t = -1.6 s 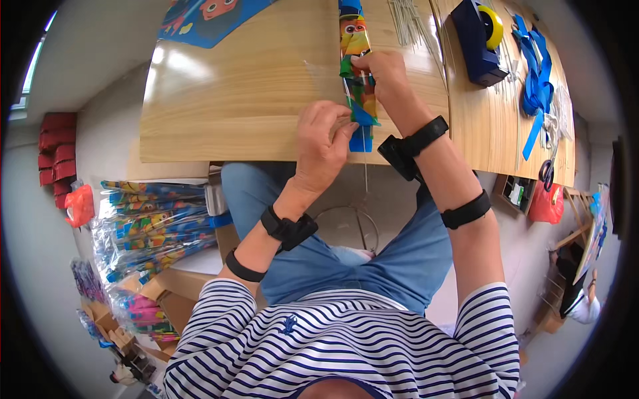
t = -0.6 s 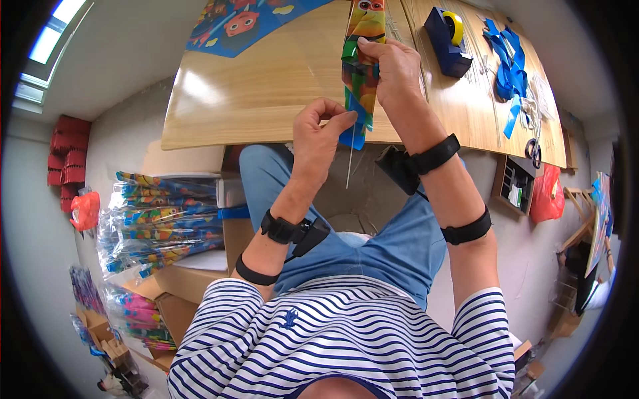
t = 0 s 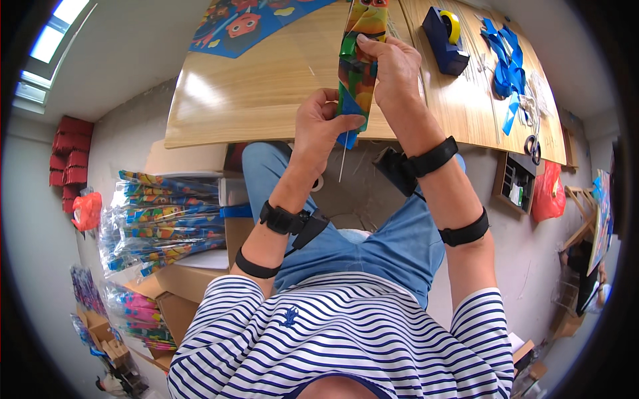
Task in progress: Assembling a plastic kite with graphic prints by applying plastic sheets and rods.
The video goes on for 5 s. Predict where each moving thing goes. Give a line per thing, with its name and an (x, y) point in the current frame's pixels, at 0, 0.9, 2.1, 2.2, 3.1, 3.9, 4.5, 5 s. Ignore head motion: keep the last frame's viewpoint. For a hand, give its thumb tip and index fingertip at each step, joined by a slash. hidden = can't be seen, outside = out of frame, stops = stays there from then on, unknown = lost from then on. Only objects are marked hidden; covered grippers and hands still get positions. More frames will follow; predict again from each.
rolled colorful printed kite: (367, 16) (417, 97) (425, 118) (424, 120) (448, 227) (440, 233) (436, 225) (428, 223)
clear plastic sleeve: hidden (324, 53) (341, 89) (340, 89) (354, 90) (359, 86) (367, 88) (362, 94)
left hand: (362, 117)/(348, 99) (343, 102)/(341, 94) (331, 140)/(324, 139) (335, 141)/(328, 140) (353, 144)/(350, 144) (361, 130)/(354, 133) (366, 136)/(365, 134) (374, 149)/(373, 130)
right hand: (361, 37)/(359, 37) (449, 165)/(445, 165) (448, 204)/(440, 194) (447, 204)/(440, 195) (488, 287)/(485, 284) (479, 291)/(476, 287) (470, 284)/(467, 281) (459, 283)/(455, 279)

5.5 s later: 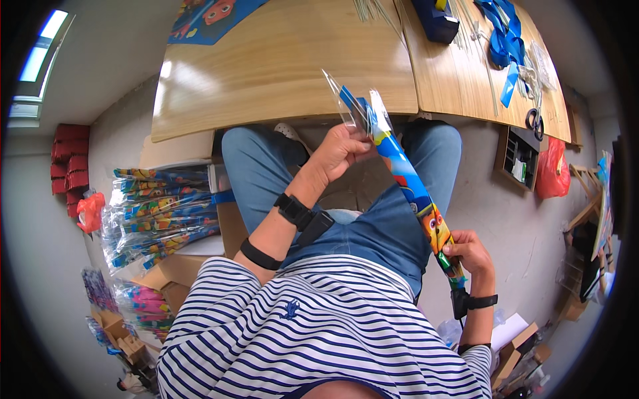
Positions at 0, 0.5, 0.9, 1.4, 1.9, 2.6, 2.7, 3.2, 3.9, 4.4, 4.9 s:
rolled colorful printed kite: (411, 185) (376, 128) (362, 119) (348, 109) (346, 107) (320, 57) (316, 60) (348, 101) (344, 76) (336, 68) outside
clear plastic sleeve: (339, 85) (349, 85) (341, 79) (328, 74) (325, 75) (316, 51) (315, 54) (345, 91) (350, 77) (341, 69) outside
left hand: (367, 147)/(375, 125) (388, 185)/(401, 166) (388, 149)/(389, 137) (375, 128)/(374, 114) (372, 122)/(372, 107) (368, 115)/(368, 99) (365, 118)/(366, 104) (400, 174)/(402, 162) (404, 179)/(408, 166) (370, 129)/(370, 117) (323, 34)/(322, 24)
right hand: (444, 251)/(440, 246) (399, 175)/(409, 157) (390, 172)/(404, 149) (432, 250)/(427, 239) (434, 251)/(430, 242) (396, 185)/(396, 176) (396, 195)/(394, 186) (437, 229)/(431, 222) (414, 198)/(414, 194) (408, 201)/(409, 200) (363, 103)/(363, 95)

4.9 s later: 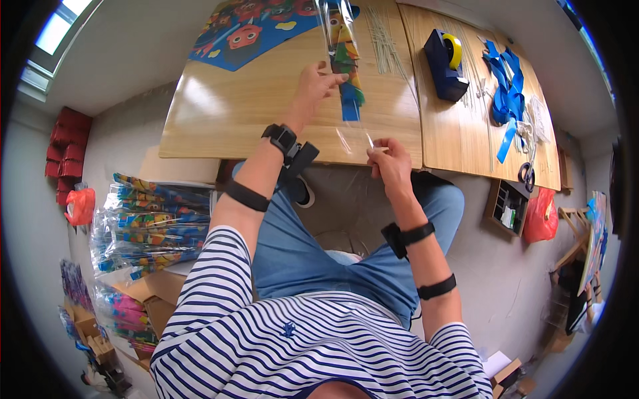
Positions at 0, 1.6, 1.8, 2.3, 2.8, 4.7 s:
rolled colorful printed kite: (340, 35) (320, 53) (321, 53) (319, 55) (321, 61) (321, 61)
clear plastic sleeve: (341, 42) (325, 62) (326, 62) (325, 64) (325, 73) (324, 73)
left hand: (344, 80)/(344, 69) (331, 123)/(334, 103) (331, 124)/(333, 103) (328, 124)/(333, 103) (324, 170)/(332, 149) (338, 181)/(338, 153)
right hand: (372, 153)/(373, 145) (338, 140)/(335, 138) (339, 144)/(336, 141) (366, 211)/(357, 201) (377, 197)/(378, 192) (350, 137)/(352, 138)

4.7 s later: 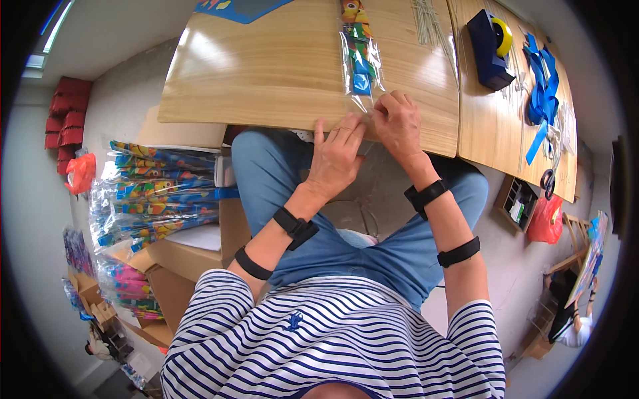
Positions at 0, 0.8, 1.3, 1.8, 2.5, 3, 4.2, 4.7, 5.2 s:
rolled colorful printed kite: (354, 22) (354, 22) (354, 22) (361, 16) (366, 39) (110, 69) (142, 169) (138, 161) hidden
clear plastic sleeve: (356, 34) (358, 33) (358, 23) (364, 25) (371, 62) (58, 135) (140, 171) (136, 161) hidden
left hand: (361, 157)/(365, 126) (367, 154)/(375, 119) (343, 156)/(353, 124) (353, 146)/(357, 137) (343, 114)/(340, 66) (140, 69)/(143, 60) (174, 151)/(169, 149) (241, 49)/(238, 35) (251, 24)/(254, 17)
right hand: (379, 110)/(381, 111) (394, 123)/(398, 117) (370, 145)/(382, 114) (383, 139)/(384, 122) (411, 185)/(410, 173) (372, 248)/(398, 210) (347, 179)/(342, 174) (392, 156)/(397, 124) (396, 162)/(398, 129)

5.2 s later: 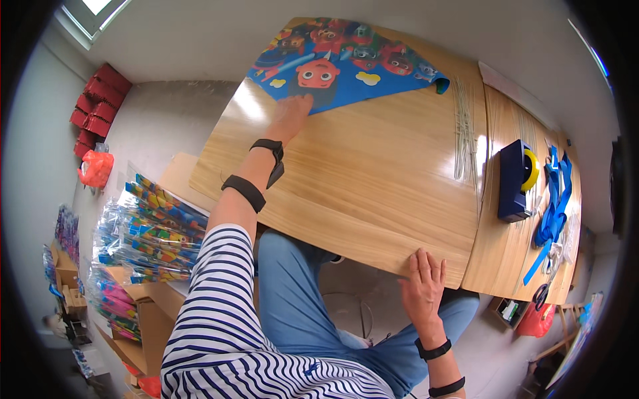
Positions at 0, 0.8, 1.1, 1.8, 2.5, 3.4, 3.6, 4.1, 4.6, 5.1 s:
blue cartoon-printed kite sheet: (332, 58) (332, 58) (332, 58) (332, 58) (332, 58) (331, 60) (331, 60) (332, 60) (343, 51) (337, 63)
crumpled white cloth: (554, 252) (554, 252) (554, 252) (547, 245) (509, 269) (512, 250) (507, 255) stops
left hand: (299, 112)/(303, 106) (325, 115)/(332, 104) (438, 214)/(446, 205) (434, 251)/(450, 241) (510, 270)/(510, 269) (303, 110)/(303, 98) (303, 110)/(311, 104) (304, 105)/(303, 96) (305, 65)/(307, 61) (266, 60)/(265, 57)
right hand: (404, 283)/(414, 256) (473, 266)/(486, 254) (530, 246)/(537, 246) (542, 252)/(549, 244) (506, 280)/(517, 269) (486, 251)/(490, 243) (474, 238)/(476, 233) (463, 238)/(464, 236) (443, 228)/(445, 227) (398, 201)/(402, 198)

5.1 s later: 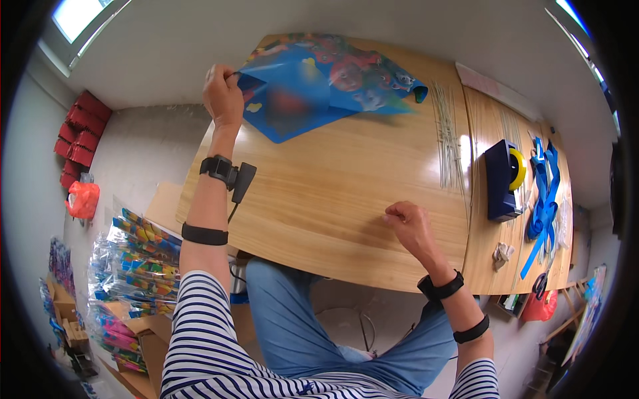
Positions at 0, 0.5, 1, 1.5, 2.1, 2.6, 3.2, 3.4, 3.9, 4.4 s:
blue cartoon-printed kite sheet: (315, 80) (290, 126) (324, 228) (351, 222) (349, 233) (359, 260) (357, 254) stops
left hand: (242, 83)/(240, 80) (314, 208)/(315, 206) (315, 280)/(311, 259) (327, 211)/(334, 166) (322, 222)/(325, 183) (320, 220)/(334, 185) (313, 225)/(336, 191) (310, 226)/(336, 193) (308, 236)/(338, 206) (322, 243)/(330, 203)
right hand: (387, 217)/(391, 213) (394, 194)/(395, 196) (418, 225)/(422, 212) (437, 291)/(454, 272) (421, 282)/(424, 277) (451, 313)/(450, 304) (398, 270)/(410, 247) (429, 244)/(439, 231) (413, 219)/(422, 217) (416, 236)/(426, 213)

